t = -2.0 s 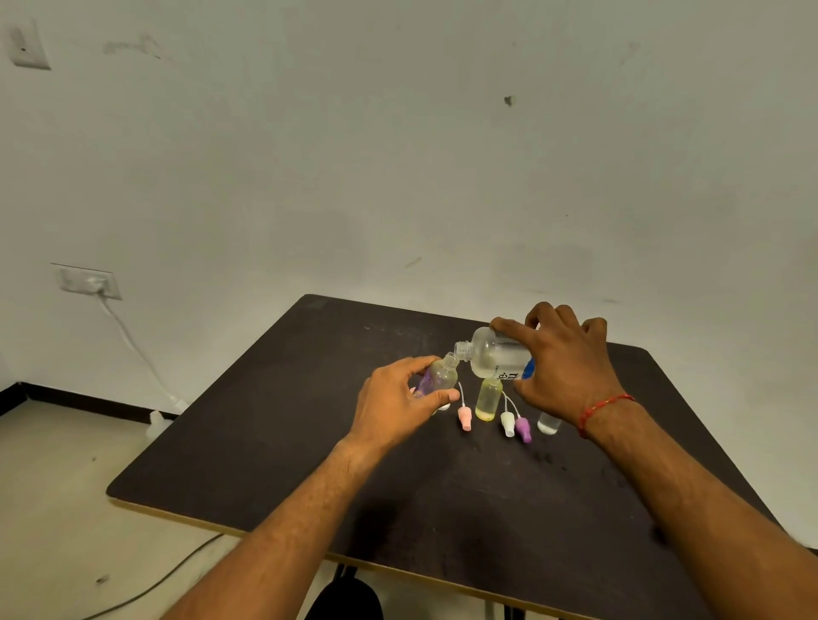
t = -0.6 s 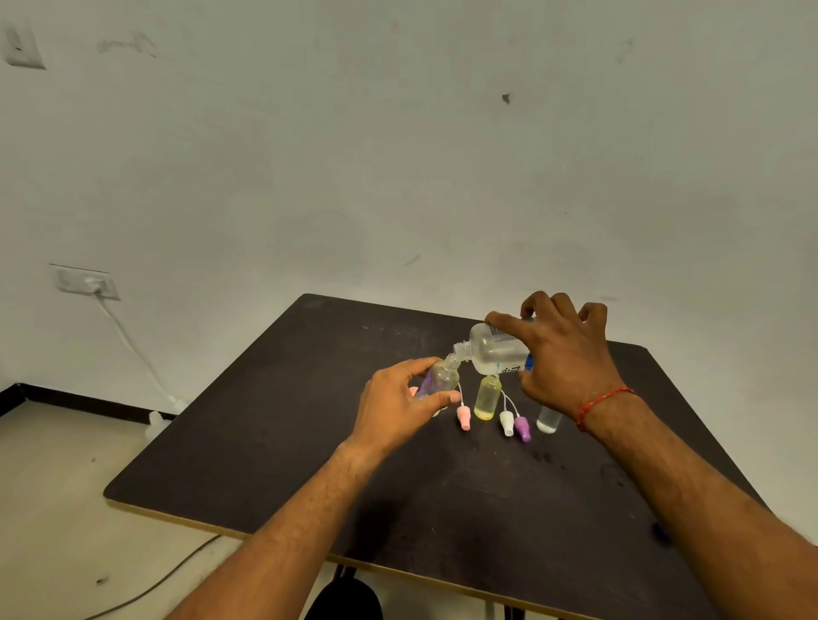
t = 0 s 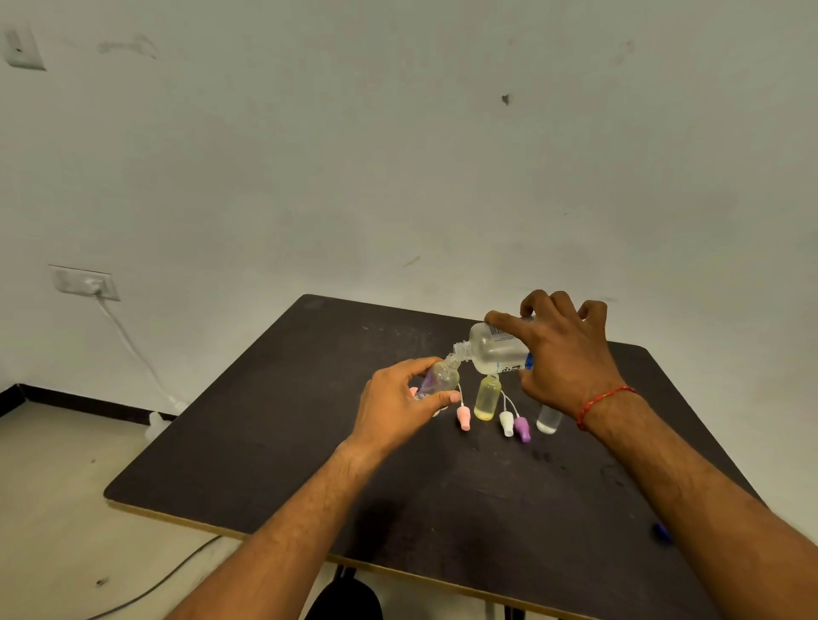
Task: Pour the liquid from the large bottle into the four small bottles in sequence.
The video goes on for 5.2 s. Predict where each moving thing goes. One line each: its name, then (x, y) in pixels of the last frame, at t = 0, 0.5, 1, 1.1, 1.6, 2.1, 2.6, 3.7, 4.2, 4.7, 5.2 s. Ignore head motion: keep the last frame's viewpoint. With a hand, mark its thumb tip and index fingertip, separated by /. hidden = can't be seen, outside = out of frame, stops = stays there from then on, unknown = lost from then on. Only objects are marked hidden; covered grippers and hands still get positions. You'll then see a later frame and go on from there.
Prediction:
large clear bottle with blue label: (501, 348) (501, 346) (500, 344) (500, 343) (498, 340) (497, 338) (497, 340) (537, 409) (578, 418) (606, 427) (651, 439)
small purple-tinted bottle: (438, 378) (439, 378) (439, 377) (439, 377) (439, 377) (439, 377) (439, 379) (395, 373) stops
left hand: (460, 393)/(448, 363) (460, 392)/(445, 358) (459, 390)/(443, 356) (459, 390)/(445, 357) (459, 390)/(443, 355) (458, 390)/(445, 356) (458, 390)/(442, 356) (407, 380)/(397, 357) (405, 385)/(395, 363) (397, 382)/(375, 354) (407, 384)/(403, 386)
right hand: (529, 372)/(495, 319) (526, 370)/(492, 315) (531, 369)/(494, 317) (533, 369)/(494, 316) (532, 367)/(491, 315) (532, 366)/(488, 313) (532, 367)/(490, 314) (508, 427)/(544, 383) (549, 435)/(586, 396) (574, 441)/(611, 405) (616, 448)/(656, 423)

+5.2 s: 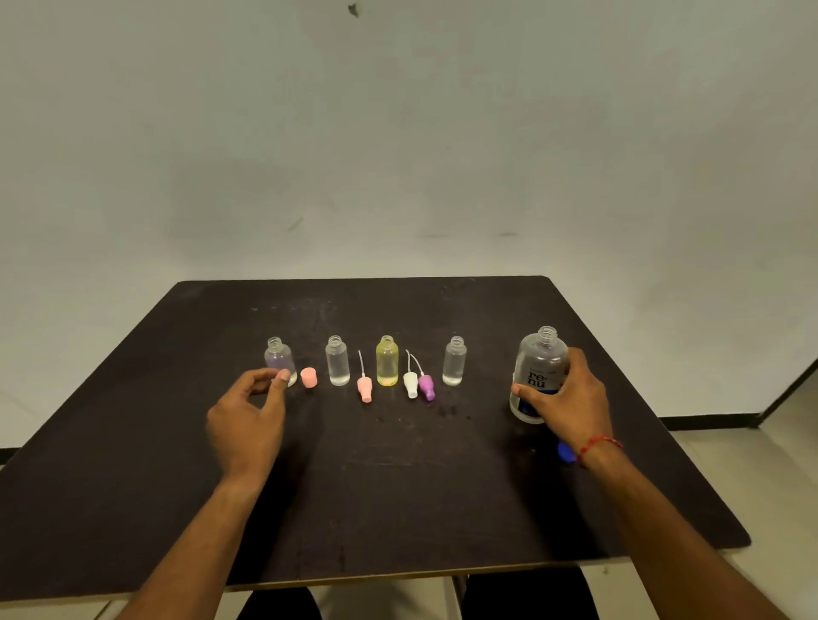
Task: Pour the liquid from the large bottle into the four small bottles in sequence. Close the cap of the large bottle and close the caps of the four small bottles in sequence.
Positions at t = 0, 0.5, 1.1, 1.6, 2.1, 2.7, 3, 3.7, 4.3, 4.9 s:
large clear bottle with blue label: (538, 376) (552, 378) (555, 380) stops
blue screw cap: (566, 451) (566, 451) (570, 444) (613, 385) (584, 323) (567, 330) stops
left hand: (282, 371)/(280, 373) (387, 399)/(385, 392) (517, 396)/(496, 366) (584, 380)/(554, 327) (588, 381)/(562, 334) (574, 382)/(562, 337) (574, 382)/(558, 329) (583, 384)/(564, 338) (574, 382)/(560, 332) (576, 382)/(561, 334)
right hand: (511, 390)/(547, 356) (522, 389)/(561, 361) (546, 444)/(568, 429) (592, 387)/(610, 376) (576, 330)/(580, 309) (554, 333)/(562, 324) (544, 340)/(575, 317) (548, 333)/(568, 325) (550, 336)/(581, 316) (546, 336)/(569, 316)

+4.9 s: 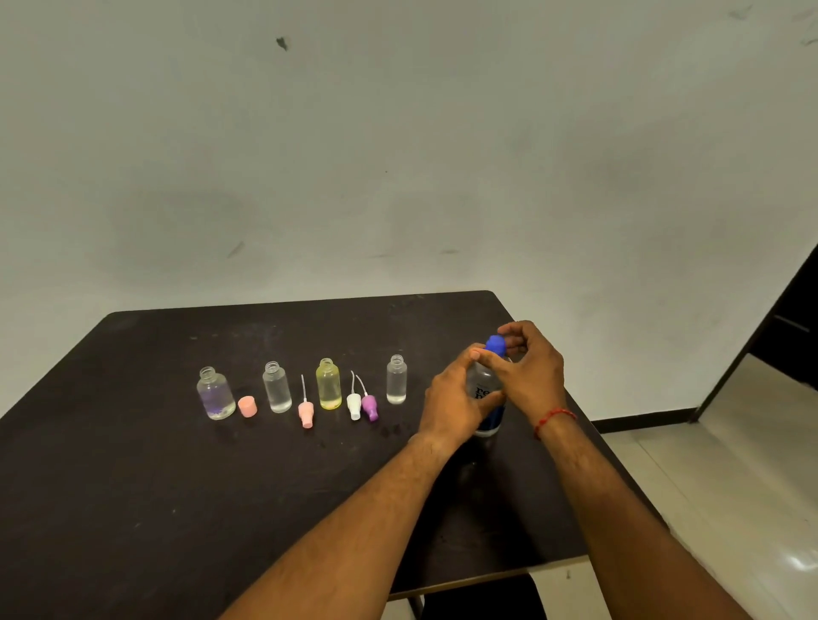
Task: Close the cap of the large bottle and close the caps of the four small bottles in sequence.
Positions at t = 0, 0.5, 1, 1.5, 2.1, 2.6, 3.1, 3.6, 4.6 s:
purple spray cap with tube: (369, 405) (369, 405) (369, 405) (369, 405) (366, 404) (378, 407) (421, 377) (446, 361) (406, 362)
left hand: (507, 393)/(491, 347) (507, 393)/(491, 345) (507, 393)/(491, 349) (470, 413)/(442, 365) (331, 419)/(331, 413) (345, 411)/(346, 403) (386, 403)/(376, 389) (412, 379)/(402, 371) (417, 387)/(409, 374)
right hand: (476, 350)/(497, 330) (479, 350)/(505, 342) (482, 347)/(495, 339) (479, 382)/(496, 366) (358, 400)/(371, 404) (372, 415)/(375, 405) (416, 385)/(423, 365) (443, 366)/(446, 346) (415, 365)/(393, 355)

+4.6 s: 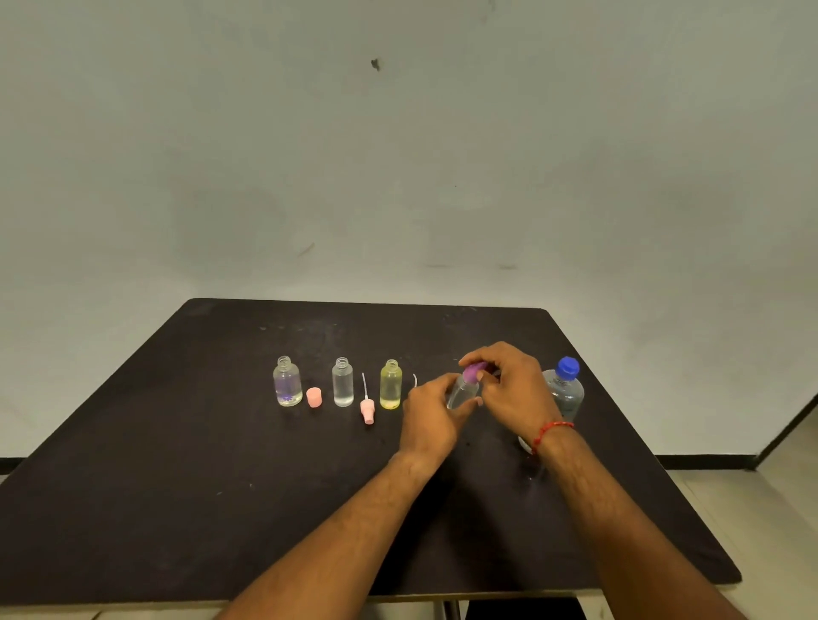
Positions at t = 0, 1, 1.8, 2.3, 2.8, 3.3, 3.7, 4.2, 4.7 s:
purple spray cap with tube: (474, 371) (464, 366) (460, 368) (462, 366) (464, 368) (469, 371) (465, 373) (465, 363) (456, 360)
left hand: (482, 397)/(473, 383) (473, 393)/(469, 388) (473, 392)/(465, 387) (474, 389)/(466, 389) (474, 391)/(468, 386) (478, 396)/(472, 386) (481, 399)/(473, 389) (475, 383)/(470, 381) (471, 384)/(460, 372)
right hand: (483, 375)/(463, 363) (454, 378)/(469, 330) (451, 382)/(467, 343) (454, 382)/(468, 345) (452, 382)/(470, 343) (454, 382)/(466, 341) (460, 384)/(479, 346) (465, 380)/(474, 347) (475, 403)/(481, 373)

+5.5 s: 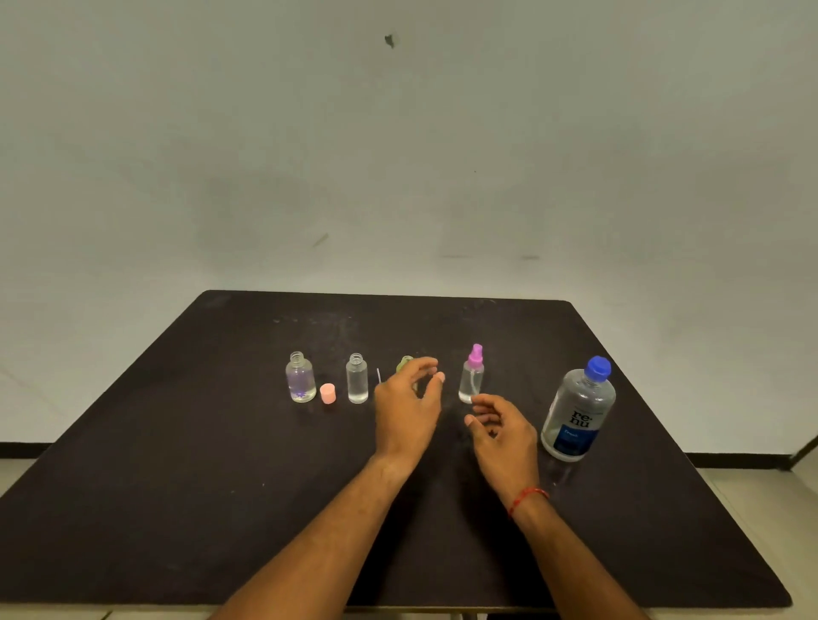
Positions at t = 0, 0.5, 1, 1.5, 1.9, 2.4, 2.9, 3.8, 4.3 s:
small yellow bottle: (406, 371) (406, 371) (406, 377) (405, 376) (413, 380) (418, 383) (415, 389) stops
white spray cap with tube: hidden (429, 403) (434, 405) (456, 393) (474, 346) (449, 352) (429, 363) stops
left hand: (438, 374)/(435, 360) (424, 386)/(405, 361) (420, 380)/(409, 363) (420, 379)/(407, 357) (428, 386)/(419, 363) (438, 390)/(431, 365) (439, 390)/(436, 370) stops
right hand: (467, 419)/(471, 397) (424, 410)/(425, 391) (427, 410)/(431, 401) (448, 399)/(449, 389) (466, 348)/(468, 336) (443, 356)/(444, 344) (425, 370)/(422, 360) (423, 375)/(424, 354) (424, 382)/(425, 356)

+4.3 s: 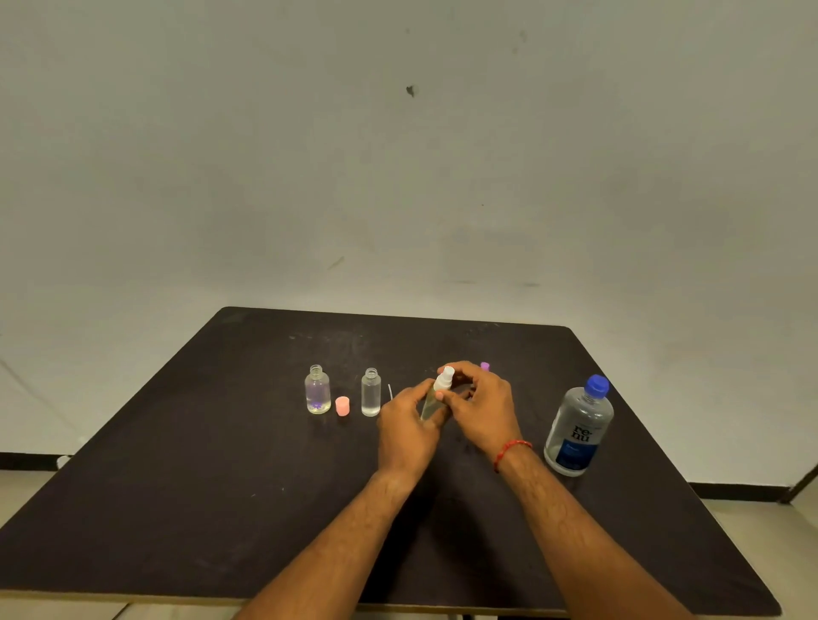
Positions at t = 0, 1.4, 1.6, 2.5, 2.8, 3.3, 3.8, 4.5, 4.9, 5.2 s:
left hand: (452, 402)/(451, 383) (452, 395)/(447, 380) (456, 397)/(448, 379) (462, 403)/(450, 405) (460, 414)/(458, 390) (458, 410)/(452, 389) (444, 405)/(434, 385) (445, 400)/(432, 377) (416, 378)/(411, 360) (357, 392)/(350, 381)
right hand: (437, 394)/(438, 370) (436, 383)/(437, 359) (438, 382)/(437, 364) (442, 375)/(449, 366) (450, 377)/(449, 365) (446, 380)/(453, 362) (455, 415)/(459, 394) (453, 422)/(459, 402) (440, 420)/(444, 400) (390, 423)/(405, 405)

